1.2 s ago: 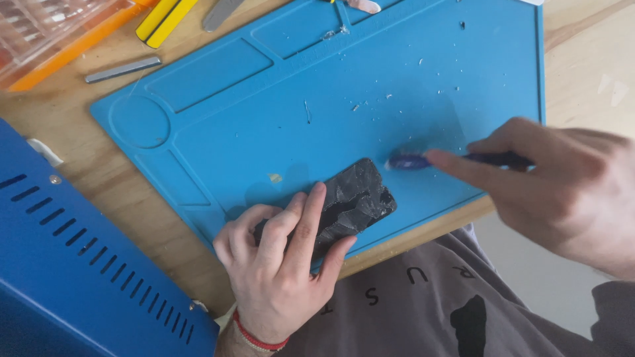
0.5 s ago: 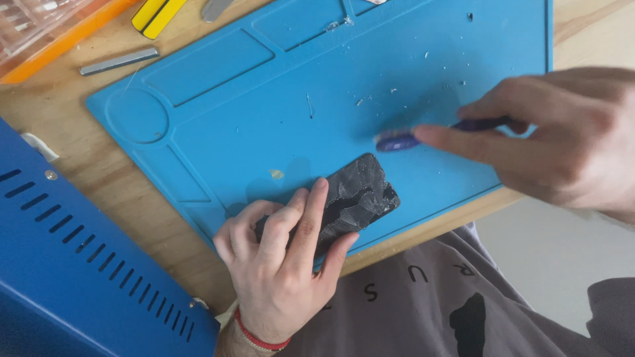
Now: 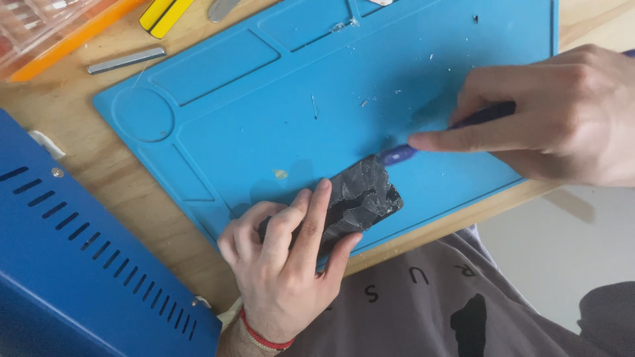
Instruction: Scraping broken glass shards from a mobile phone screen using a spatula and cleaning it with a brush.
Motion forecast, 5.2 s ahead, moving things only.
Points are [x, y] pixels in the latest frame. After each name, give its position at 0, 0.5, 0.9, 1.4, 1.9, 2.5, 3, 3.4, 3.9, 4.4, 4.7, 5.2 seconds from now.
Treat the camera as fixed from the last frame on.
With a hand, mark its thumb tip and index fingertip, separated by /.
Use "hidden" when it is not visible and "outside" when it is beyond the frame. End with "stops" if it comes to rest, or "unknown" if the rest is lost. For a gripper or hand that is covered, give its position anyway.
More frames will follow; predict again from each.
black phone with shattered screen: [336, 208] [337, 207] [337, 206] [336, 207] [334, 206] [337, 206] [337, 205] [336, 207] [350, 219] [348, 219] [346, 216] [340, 213]
purple toothbrush: [504, 110] [501, 114] [498, 121] [488, 105] [491, 138] [507, 150] [503, 140] [504, 144] [569, 220] [469, 215] [517, 197] [459, 202]
left hand: [361, 231]/[323, 185] [361, 229]/[324, 184] [361, 230]/[324, 185] [359, 229]/[324, 184] [358, 230]/[323, 185] [359, 229]/[324, 184] [360, 229]/[324, 183] [360, 229]/[325, 184] [365, 239]/[335, 213] [364, 242]/[334, 216] [362, 242]/[332, 211] [354, 238]/[328, 206]
right hand: [485, 114]/[416, 152] [480, 128]/[415, 160] [479, 110]/[412, 150] [466, 111]/[409, 144] [479, 131]/[415, 170] [509, 139]/[430, 178] [509, 147]/[428, 176] [511, 147]/[437, 171] [476, 208]/[476, 202] [431, 206]/[410, 198] [431, 187]/[433, 183] [442, 197]/[401, 192]

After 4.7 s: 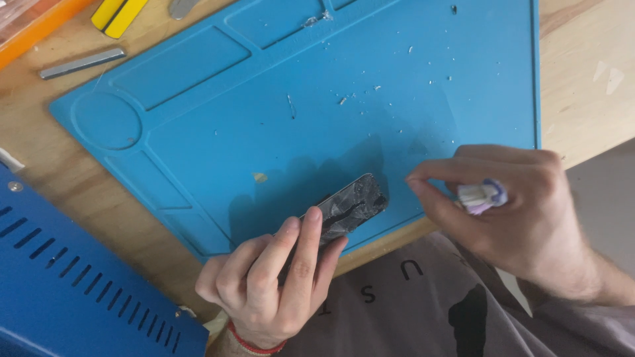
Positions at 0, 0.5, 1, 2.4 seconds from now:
black phone with shattered screen: [328, 219] [322, 216] [313, 218] [304, 226]
purple toothbrush: [493, 194] [439, 201] [542, 49] [143, 12]
left hand: [346, 244]/[314, 215] [337, 241]/[310, 210] [333, 242]/[296, 202] [353, 276]/[289, 222]
right hand: [411, 187]/[412, 183] [423, 196]/[382, 193] [432, 58]/[471, 62] [144, 39]/[151, 18]

